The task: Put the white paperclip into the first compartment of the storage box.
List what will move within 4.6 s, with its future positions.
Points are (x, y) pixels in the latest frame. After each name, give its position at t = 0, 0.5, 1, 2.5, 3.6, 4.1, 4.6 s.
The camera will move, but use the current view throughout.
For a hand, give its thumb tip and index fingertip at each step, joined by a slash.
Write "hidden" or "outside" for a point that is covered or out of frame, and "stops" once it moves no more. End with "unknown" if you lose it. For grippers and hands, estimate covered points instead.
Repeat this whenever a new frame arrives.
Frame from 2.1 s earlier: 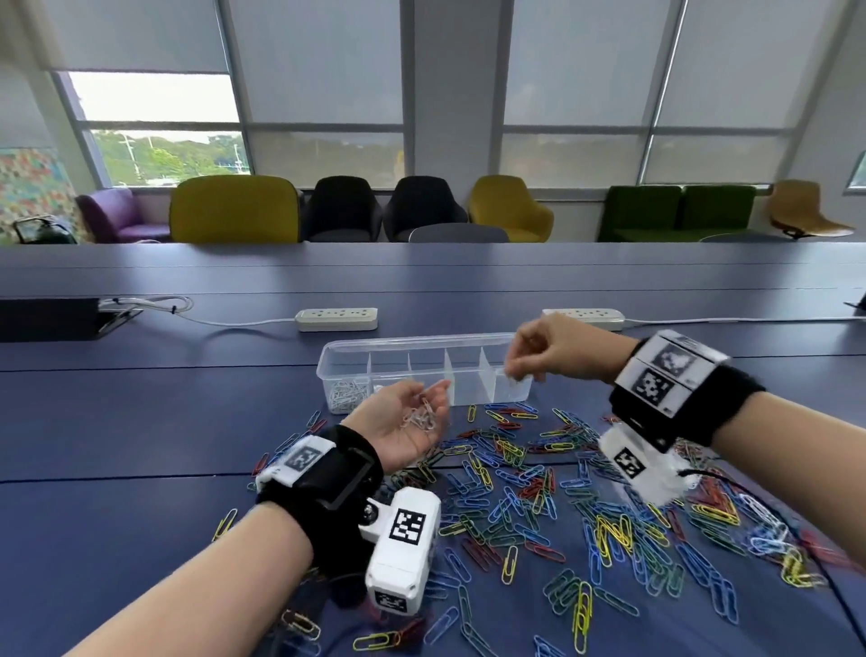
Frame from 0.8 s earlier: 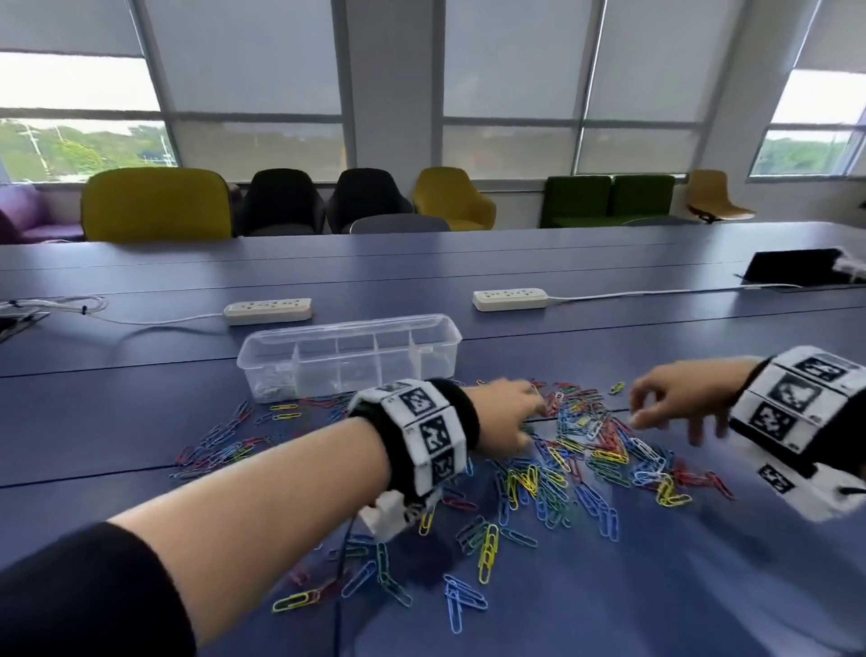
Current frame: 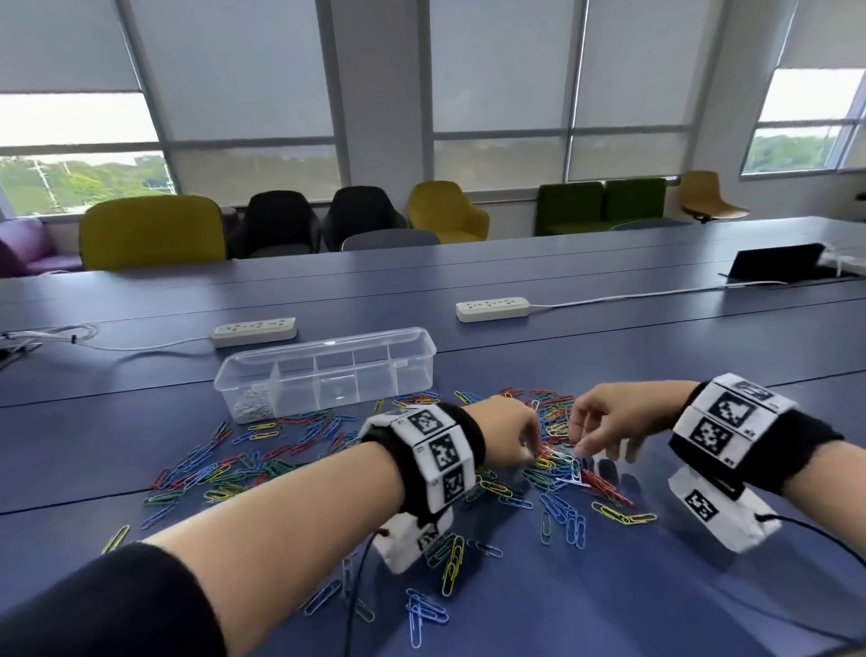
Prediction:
small bunch of white paperclips: hidden hidden hidden hidden (433, 374) (416, 399) (432, 411)
left hand: (533, 448)/(537, 441) (534, 463)/(519, 454) (499, 405)/(492, 403) (484, 402)/(489, 404) (450, 361)/(436, 365) (427, 380)/(452, 374) (437, 391)/(473, 387)
right hand: (572, 457)/(576, 443) (561, 471)/(569, 468) (555, 421)/(557, 414) (525, 373)/(517, 390) (530, 399)/(557, 396) (528, 406)/(554, 405) (436, 387)/(451, 389)

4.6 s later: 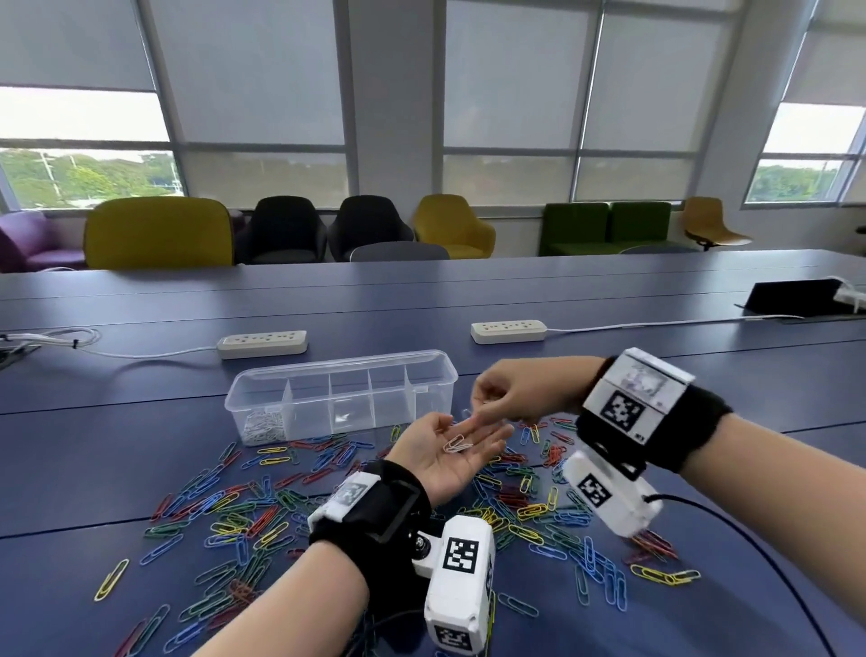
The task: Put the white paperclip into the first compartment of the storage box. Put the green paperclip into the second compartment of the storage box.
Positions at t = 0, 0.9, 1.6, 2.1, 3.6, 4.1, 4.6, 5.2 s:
left hand: (461, 422)/(502, 421) (468, 421)/(444, 433) (464, 422)/(507, 418) (300, 329)/(295, 336) (279, 489)/(286, 451) (268, 552)/(280, 489) outside/(221, 614) (344, 612)/(347, 596)
right hand: (465, 421)/(480, 423) (594, 482)/(597, 470) (463, 435)/(470, 429) (379, 388)/(393, 347) (478, 422)/(475, 409) (506, 491)/(528, 478) (541, 572)/(559, 542) (453, 616)/(456, 591)

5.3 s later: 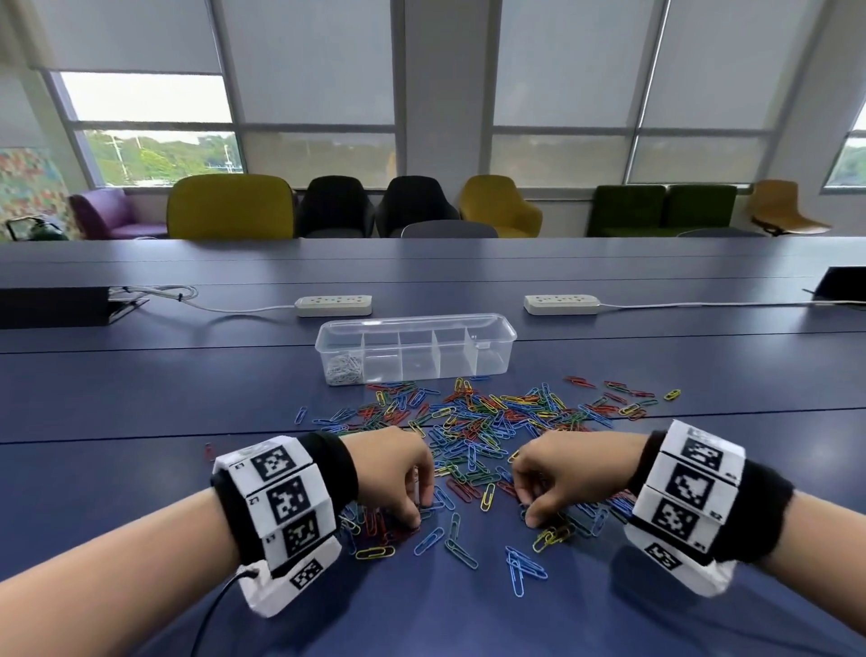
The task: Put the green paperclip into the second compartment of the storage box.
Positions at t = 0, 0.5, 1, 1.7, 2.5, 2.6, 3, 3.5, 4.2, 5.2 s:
bunch of green paperclips: hidden hidden hidden hidden (332, 405) (322, 407) (280, 405) (228, 404) (230, 407) (308, 421)
left hand: (425, 520)/(427, 502) (410, 454)/(425, 461) (399, 467)/(372, 463) (412, 474)/(413, 469) (358, 387)/(375, 385) (357, 386)/(362, 381) (278, 368)/(259, 377) (255, 362)/(224, 386) (250, 368)/(224, 384) (327, 384)/(359, 387)
right hand: (517, 522)/(521, 506) (484, 487)/(500, 476) (431, 538)/(452, 512) (466, 529)/(476, 508) (329, 405)/(333, 397) (314, 410)/(317, 394) (315, 462)/(332, 439) (321, 474)/(327, 450) (340, 431)/(345, 429) (337, 381)/(343, 377)

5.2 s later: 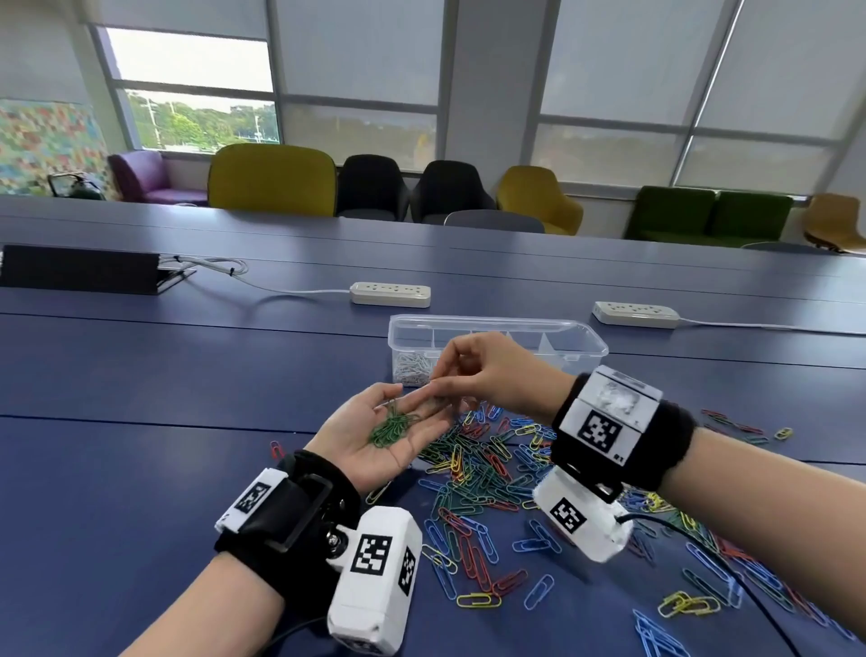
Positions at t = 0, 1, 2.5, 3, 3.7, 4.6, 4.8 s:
bunch of green paperclips: (390, 429) hidden (365, 394) (384, 418) (399, 419) (391, 421) (391, 420)
left hand: (410, 389)/(450, 397) (333, 344)/(347, 351) (390, 373)/(373, 384) (396, 384)/(395, 378) (408, 386)/(435, 373) (400, 391)/(394, 386) (396, 389)/(395, 387)
right hand: (426, 388)/(434, 384) (374, 524)/(353, 504) (457, 498)/(455, 483) (471, 435)/(474, 434) (430, 345)/(420, 345) (529, 457)/(539, 452) (536, 465)/(545, 460)

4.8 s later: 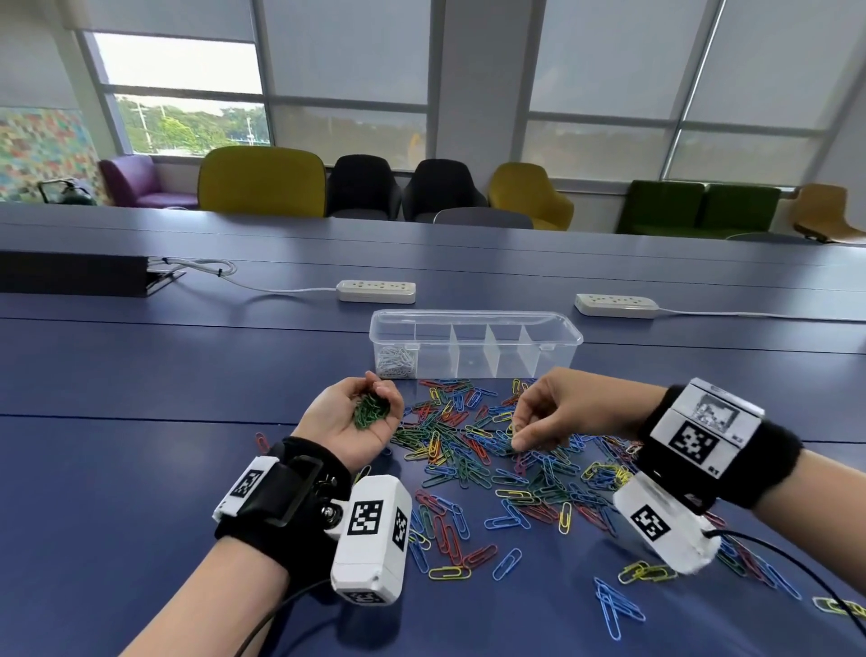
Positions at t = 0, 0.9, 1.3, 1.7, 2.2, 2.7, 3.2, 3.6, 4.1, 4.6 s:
bunch of green paperclips: (369, 409) (379, 409) (371, 407) (380, 413) (371, 404) (350, 405) (346, 401) (345, 400) (361, 404) (379, 407)
left hand: (375, 380)/(371, 377) (389, 380)/(405, 367) (379, 379)/(384, 370) (390, 382)/(407, 372) (381, 377)/(387, 366) (369, 377)/(373, 364) (358, 375)/(356, 363) (358, 374)/(356, 363) (371, 376)/(379, 364) (386, 379)/(411, 366)
right hand: (507, 448)/(516, 443) (416, 386)/(439, 384) (462, 480)/(468, 464) (485, 447)/(478, 437) (425, 380)/(447, 391) (427, 437)/(435, 434) (407, 435)/(412, 427) (412, 436)/(416, 424) (429, 385)/(437, 376) (400, 333)/(403, 331)

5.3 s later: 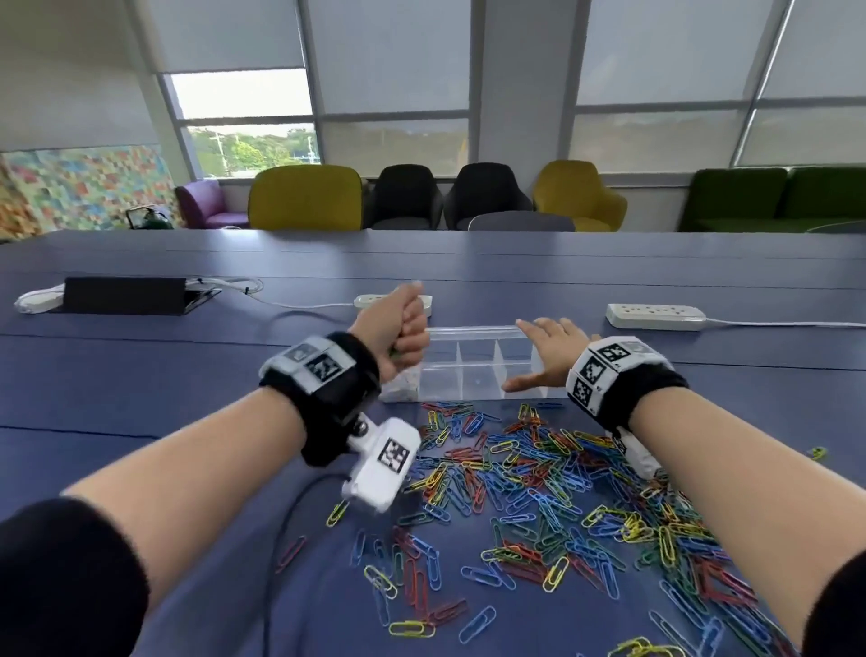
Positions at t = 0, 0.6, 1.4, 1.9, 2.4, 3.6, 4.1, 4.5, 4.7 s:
bunch of green paperclips: (395, 352) (440, 387) stops
left hand: (420, 282)/(406, 316) (436, 333)/(456, 337) (404, 579)/(425, 561) (402, 572)/(402, 557) (390, 546)/(412, 501) (454, 496)/(437, 476) (432, 449)/(427, 457) (429, 412)/(424, 408) (434, 421)/(462, 394)
right hand: (501, 385)/(519, 317) (499, 386)/(517, 319) (510, 519)/(505, 509) (516, 537)/(522, 535) (540, 519)/(555, 511) (560, 542)/(571, 535) (567, 501)/(591, 509) (547, 465)/(557, 465) (530, 467)/(540, 463)

